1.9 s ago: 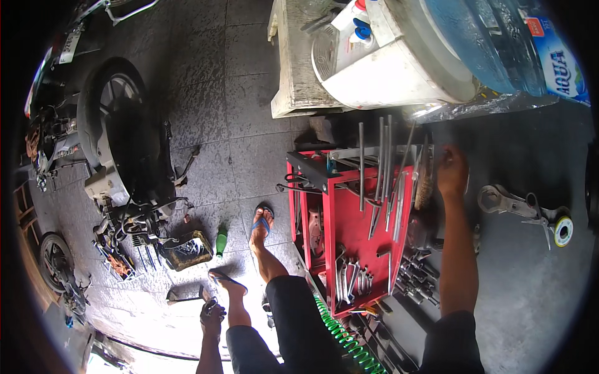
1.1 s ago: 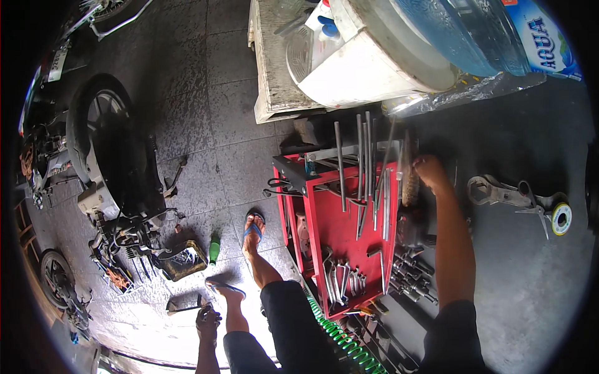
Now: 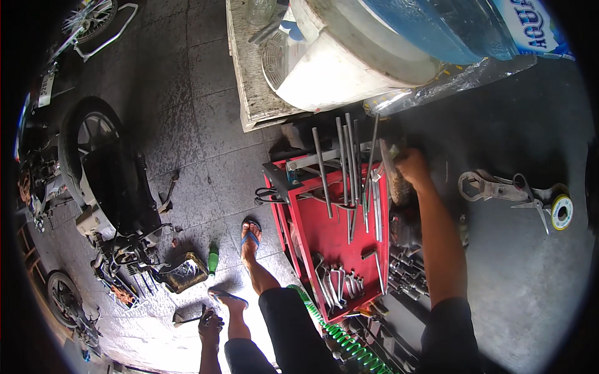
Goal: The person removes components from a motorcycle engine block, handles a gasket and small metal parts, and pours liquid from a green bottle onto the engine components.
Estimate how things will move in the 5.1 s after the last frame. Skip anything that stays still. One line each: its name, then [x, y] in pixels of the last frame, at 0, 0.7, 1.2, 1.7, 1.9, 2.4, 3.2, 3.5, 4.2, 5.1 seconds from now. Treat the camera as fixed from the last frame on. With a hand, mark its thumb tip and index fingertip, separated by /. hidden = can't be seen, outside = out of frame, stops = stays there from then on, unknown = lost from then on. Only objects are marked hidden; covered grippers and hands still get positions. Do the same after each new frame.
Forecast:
metal cylinder gasket: [207, 317] [205, 317] [213, 318] [210, 328] [198, 325] [180, 324] [198, 272] [170, 291] [167, 307] [168, 308]
small scraper blade: hidden hidden hidden hidden hidden hidden hidden [205, 301] [181, 310] [184, 320]
left hand: [215, 316]/[212, 311] [212, 316]/[210, 311] [221, 319]/[216, 312] [214, 325]/[210, 319] [205, 325]/[201, 319] [181, 322]/[188, 322] [189, 269]/[201, 266] [154, 287]/[169, 284] [151, 303]/[166, 299] [153, 303]/[166, 303]
right hand: [396, 163]/[395, 161] [414, 147]/[418, 147] [408, 152]/[410, 148] [411, 166]/[405, 163] [414, 184]/[411, 179] [294, 339]/[300, 332] [251, 280]/[252, 277] [206, 305]/[205, 299] [186, 314]/[184, 311] [183, 321]/[184, 316]

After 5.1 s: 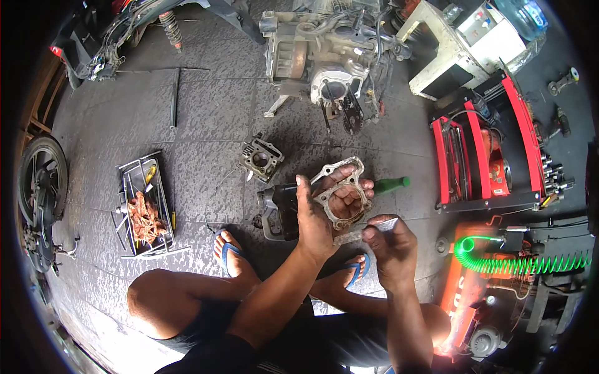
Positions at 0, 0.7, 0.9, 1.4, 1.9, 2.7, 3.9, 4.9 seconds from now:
metal cylinder gasket: [340, 194] [343, 196] [346, 196] [348, 197] [371, 185] [375, 184] [377, 188] [383, 198]
small scraper blade: [369, 231] [364, 211] [370, 211] [355, 218] [380, 204] [389, 205] [397, 202] [405, 200]
left hand: [295, 177]/[353, 169] [303, 183]/[353, 174] [301, 182]/[354, 173] [297, 186]/[356, 172] [345, 192]/[361, 187] [368, 206]/[367, 205] [371, 212]/[379, 207] [376, 210]/[379, 212]
right hand: [367, 234]/[373, 220] [368, 224]/[372, 218] [367, 224]/[371, 219] [356, 232]/[360, 226] [385, 215]/[387, 209] [399, 214]/[401, 211] [399, 213]/[402, 212] [407, 211]/[411, 205]

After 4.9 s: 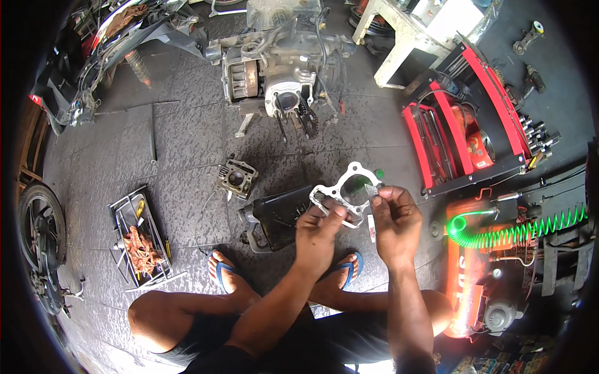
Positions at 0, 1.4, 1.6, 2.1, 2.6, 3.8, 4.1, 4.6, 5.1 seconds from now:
metal cylinder gasket: [346, 194] [332, 192] [332, 192] [350, 199] [346, 197] [344, 201] [344, 199] stops
small scraper blade: [371, 192] [356, 203] [357, 202] [362, 207] [376, 195] [368, 198] [340, 214] [334, 222] [334, 222]
left hand: [341, 206]/[347, 207] [324, 201]/[334, 201] [324, 204]/[334, 203] [346, 205]/[355, 205] [343, 208]/[356, 208] [335, 217]/[355, 202] [326, 211]/[353, 199] [321, 208]/[355, 197] [319, 206]/[356, 196]
right hand: [375, 201]/[378, 195] [361, 211]/[365, 206] [362, 211]/[363, 208] [374, 210]/[374, 207] [385, 204]/[387, 199] [370, 212]/[370, 207] [358, 221]/[357, 215] [349, 226]/[348, 223] [351, 229]/[350, 223]

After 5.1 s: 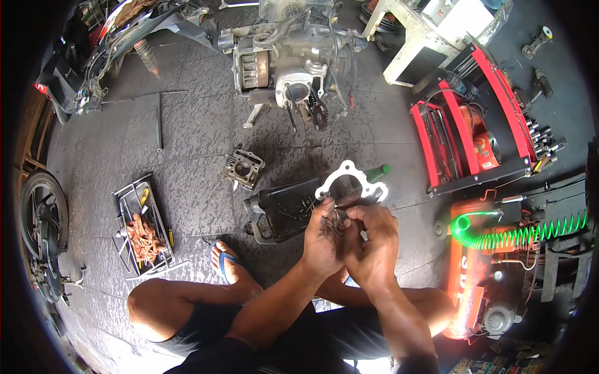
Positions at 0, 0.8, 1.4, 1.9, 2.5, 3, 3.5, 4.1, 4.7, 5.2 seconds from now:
metal cylinder gasket: [350, 188] [350, 194] [347, 193] [346, 192] [339, 184] [337, 186] [332, 180] [347, 186] stops
small scraper blade: [341, 213] [366, 193] [374, 185] [389, 186] [355, 206] [350, 202] [338, 210] [380, 192] [364, 198] [343, 215]
left hand: [326, 196]/[363, 188] [317, 200]/[364, 186] [319, 198]/[359, 187] [343, 202]/[361, 187] [324, 194]/[355, 180] [323, 199]/[350, 182] [319, 192]/[352, 172] [296, 189]/[336, 160] [308, 184]/[340, 168] [304, 184]/[340, 168]
right hand: [358, 221]/[357, 215] [373, 208]/[371, 201] [380, 199]/[379, 194] [395, 197]/[397, 190] [364, 217]/[363, 211] [359, 214]/[359, 205] [351, 218]/[351, 212] [389, 198]/[388, 194] [369, 210]/[369, 206] [357, 219]/[355, 215]

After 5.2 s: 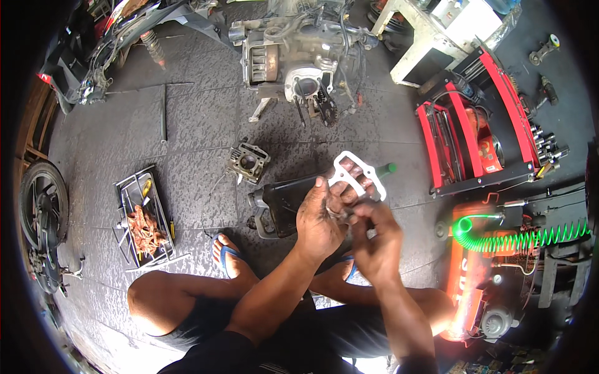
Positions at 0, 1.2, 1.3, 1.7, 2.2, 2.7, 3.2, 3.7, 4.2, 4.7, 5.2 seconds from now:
metal cylinder gasket: [354, 184] [341, 179] [342, 178] [355, 180] [341, 176] [361, 184] [334, 191] [328, 186] [334, 188] [336, 190] [344, 195]
small scraper blade: [350, 211] [340, 211] [351, 203] [365, 202] [346, 213] [378, 198] [372, 204] [365, 210] [338, 223] [335, 223] [356, 196]
left hand: [313, 178]/[349, 164] [303, 186]/[329, 156] [302, 185]/[326, 154] [335, 180]/[360, 180] [325, 183]/[351, 173] [348, 189]/[367, 193] [303, 172]/[347, 173] [308, 172]/[348, 164] [301, 180]/[346, 165] [284, 189]/[351, 169] [301, 198]/[357, 177]
right hand: [363, 215]/[362, 212] [347, 219]/[348, 215] [355, 212]/[359, 207] [377, 207]/[377, 202] [357, 220]/[356, 216] [381, 207]/[385, 202] [348, 236]/[348, 232] [367, 220]/[369, 210] [347, 230]/[349, 225] [346, 233]/[347, 227] [365, 210]/[368, 204]

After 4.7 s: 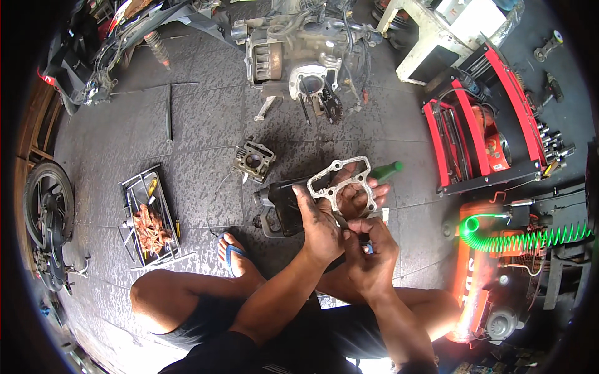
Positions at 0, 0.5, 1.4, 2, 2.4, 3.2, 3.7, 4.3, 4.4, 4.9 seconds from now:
metal cylinder gasket: [343, 189] [352, 194] [355, 199] [361, 205] [358, 198] [354, 201] [357, 201] [352, 178] [362, 179] [376, 173]
small scraper blade: [342, 223] [363, 195] [376, 193] [383, 191] [378, 205] [373, 210] [369, 218] [393, 200] [383, 203] [393, 194]
left hand: [290, 187]/[358, 167] [308, 196]/[365, 176] [315, 202]/[372, 178] [349, 177]/[361, 189] [333, 166]/[348, 184] [330, 170]/[342, 186] [329, 170]/[341, 185] [323, 178]/[340, 169] [333, 183]/[349, 175] [353, 195]/[352, 199]
right hand: [353, 232]/[353, 226] [372, 210]/[375, 203] [381, 205]/[385, 200] [394, 204]/[394, 195] [386, 219]/[386, 211] [382, 221]/[382, 215] [375, 227]/[376, 222] [391, 215]/[396, 208] [383, 218]/[388, 211] [389, 206]/[392, 204]

